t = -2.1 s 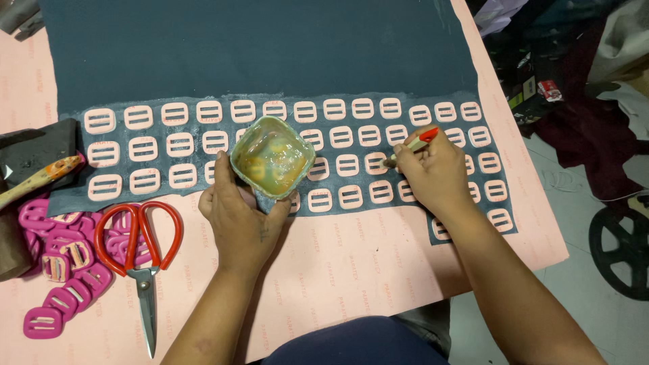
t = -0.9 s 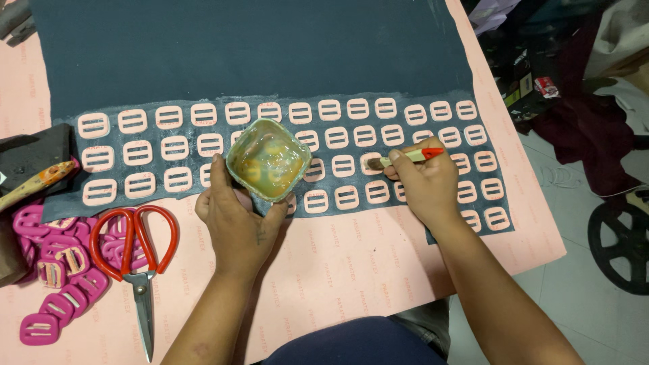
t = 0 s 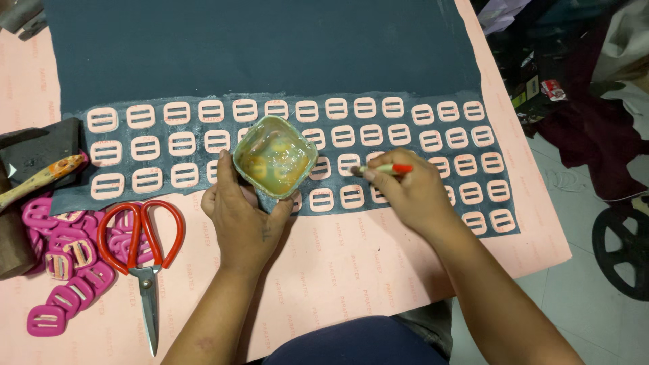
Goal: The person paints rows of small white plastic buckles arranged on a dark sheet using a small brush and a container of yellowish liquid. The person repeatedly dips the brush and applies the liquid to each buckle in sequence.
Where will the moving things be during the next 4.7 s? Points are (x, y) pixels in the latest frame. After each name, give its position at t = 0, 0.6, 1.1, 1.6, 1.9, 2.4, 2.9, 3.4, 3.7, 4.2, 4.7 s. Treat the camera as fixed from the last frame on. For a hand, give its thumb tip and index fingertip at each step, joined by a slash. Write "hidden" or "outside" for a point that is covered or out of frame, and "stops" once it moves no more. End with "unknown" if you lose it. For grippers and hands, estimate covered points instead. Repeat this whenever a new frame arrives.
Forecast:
square green glue container: (275, 157) (274, 154) (274, 154) (274, 154) (274, 154) (274, 154) (280, 152) (270, 154) (264, 152) (277, 152) (298, 162)
small brush with red-tipped pale green handle: (381, 169) (434, 195) (446, 208) (430, 158) (409, 142) (422, 156) (428, 152) (421, 154) (419, 157) (422, 159) (323, 171)
left hand: (291, 198)/(224, 156) (277, 203)/(242, 174) (326, 330)/(319, 305) (318, 351)/(303, 320) (307, 341)/(289, 307) (265, 265)/(237, 236) (302, 198)/(234, 139) (300, 189)/(224, 152) (289, 186)/(216, 146) (296, 186)/(231, 143) (311, 193)/(264, 150)
right hand: (369, 172)/(371, 169) (443, 182)/(428, 189) (453, 197)/(441, 200) (425, 157)/(427, 152) (399, 143)/(397, 141) (415, 155)/(416, 157) (422, 147)/(422, 147) (413, 153)/(409, 149) (410, 158)/(412, 157) (412, 157)/(411, 150) (317, 179)/(315, 167)

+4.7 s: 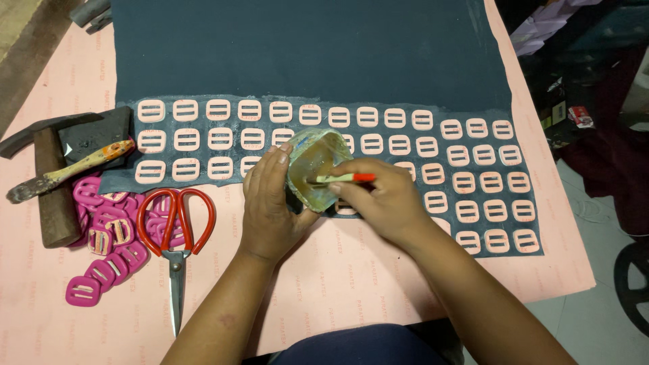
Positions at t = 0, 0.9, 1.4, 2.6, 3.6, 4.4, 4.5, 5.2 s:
square green glue container: (318, 167) (295, 149) (293, 149) stops
small brush with red-tipped pale green handle: (341, 178) (397, 154) (390, 141) (390, 172) (415, 188) (411, 162) (412, 156) (398, 141)
left hand: (326, 200)/(286, 153) (316, 182)/(257, 135) (314, 183)/(255, 135) (312, 183)/(251, 134) stops
right hand: (334, 186)/(332, 174) (389, 150)/(396, 150) (382, 138)/(390, 143) (382, 168)/(390, 167) (409, 194)/(403, 188) (397, 162)/(397, 157) (399, 155)/(401, 153) (387, 142)/(388, 145)

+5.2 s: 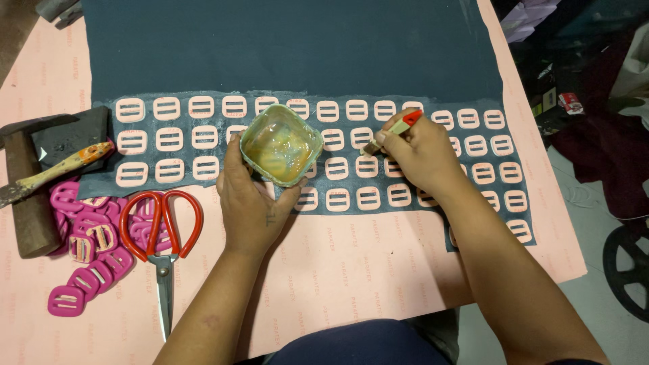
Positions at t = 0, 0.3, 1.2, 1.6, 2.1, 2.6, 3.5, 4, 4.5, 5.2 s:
square green glue container: (281, 145) (282, 144) (282, 145) (286, 146) (285, 144) (282, 143) (281, 141) (299, 148) (266, 131) (261, 133)
small brush with red-tipped pale green handle: (391, 133) (401, 162) (401, 177) (404, 164) (374, 184) (388, 166) (389, 135) (330, 152) (396, 137) (364, 138)
left hand: (305, 179)/(241, 133) (305, 179)/(241, 134) (305, 179)/(240, 134) (309, 178)/(244, 134) (306, 179)/(241, 134) (304, 178)/(238, 132) (305, 176)/(238, 130) (317, 179)/(267, 136) (294, 165)/(221, 130) (293, 168)/(212, 137)
right hand: (380, 134)/(382, 137) (387, 158)/(394, 157) (388, 174)/(393, 174) (396, 156)/(396, 160) (361, 190)/(362, 182) (371, 161)/(373, 162) (376, 138)/(379, 139) (321, 163)/(320, 150) (387, 129)/(386, 134) (352, 142)/(360, 144)

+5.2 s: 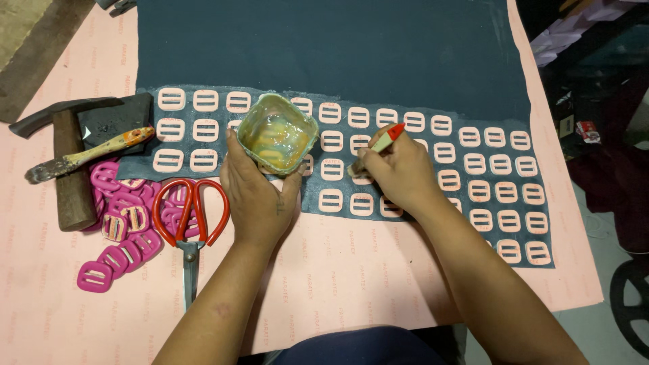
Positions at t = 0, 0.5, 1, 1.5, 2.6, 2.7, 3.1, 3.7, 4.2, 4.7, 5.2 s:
small brush with red-tipped pale green handle: (377, 148) (391, 135) (369, 166) (376, 156) (380, 165) (378, 164) (409, 165) (390, 180) (406, 170) (387, 179) (381, 161)
right hand: (365, 151)/(373, 153) (378, 136)/(390, 142) (356, 167)/(365, 167) (358, 160)/(370, 159) (365, 162)/(370, 172) (362, 161)/(365, 172) (394, 162)/(397, 165) (373, 183)/(374, 180) (392, 169)/(393, 165) (372, 181)/(374, 180) (369, 160)/(372, 162)

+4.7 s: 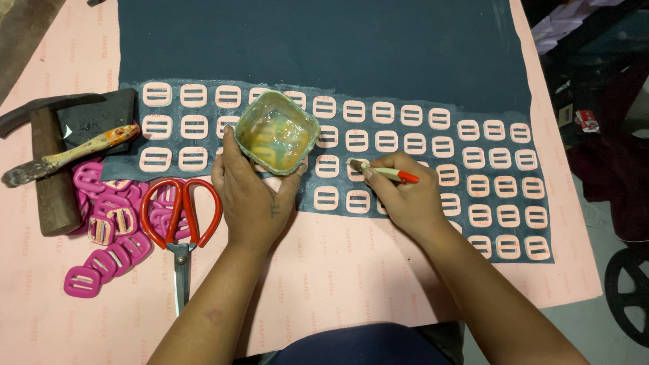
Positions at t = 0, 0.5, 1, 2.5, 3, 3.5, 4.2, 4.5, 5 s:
square green glue container: (277, 133) (277, 131) (278, 129) (273, 130) (277, 129) (308, 140) (277, 124) stops
small brush with red-tipped pale green handle: (384, 171) (378, 154) (403, 168) (394, 162) (387, 158) (331, 144) (373, 143) (360, 140) (353, 132)
left hand: (301, 168)/(229, 129) (301, 166)/(230, 124) (299, 167)/(230, 125) (299, 165)/(226, 127) (299, 164)/(231, 126) (314, 170)/(273, 131) (298, 161)/(230, 126) (300, 162)/(226, 128) (299, 161)/(225, 129)
right hand: (369, 174)/(371, 173) (366, 153)/(369, 154) (384, 169)/(392, 174) (381, 162)/(387, 165) (369, 160)/(371, 166) (323, 151)/(324, 135) (361, 142)/(363, 144) (349, 141)/(352, 142) (350, 133)/(353, 139)

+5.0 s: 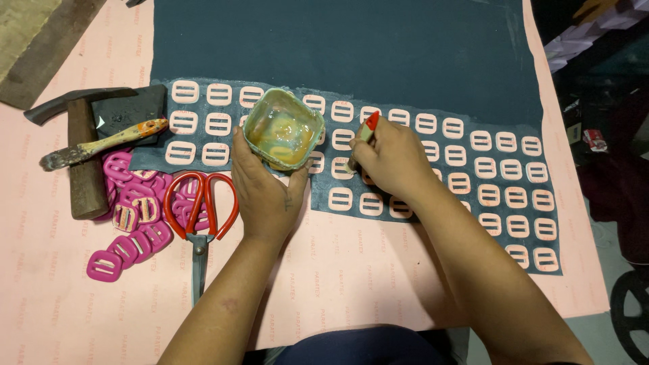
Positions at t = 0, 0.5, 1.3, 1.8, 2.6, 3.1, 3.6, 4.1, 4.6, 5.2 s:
square green glue container: (283, 129) (281, 129) (283, 130) (283, 131) (284, 130) (282, 131) (284, 130) (287, 131) (318, 145) (297, 133)
small brush with red-tipped pale green handle: (362, 140) (378, 149) (379, 153) (344, 136) (388, 167) (369, 171) (366, 173) (344, 186) (354, 160) (387, 168)
left hand: (307, 166)/(237, 130) (305, 167)/(235, 130) (307, 169)/(235, 131) (307, 168)/(237, 131) (307, 169)/(237, 130) (308, 169)/(236, 131) (310, 168)/(238, 131) (311, 169)/(239, 131) (327, 176)/(279, 135) (315, 170)/(251, 129)
right hand: (359, 141)/(361, 146) (372, 151)/(370, 153) (373, 151)/(370, 151) (330, 138)/(348, 146) (377, 163)/(380, 165) (356, 165)/(360, 177) (352, 165)/(358, 179) (331, 189)/(341, 182) (346, 167)/(347, 155) (378, 176)/(375, 168)

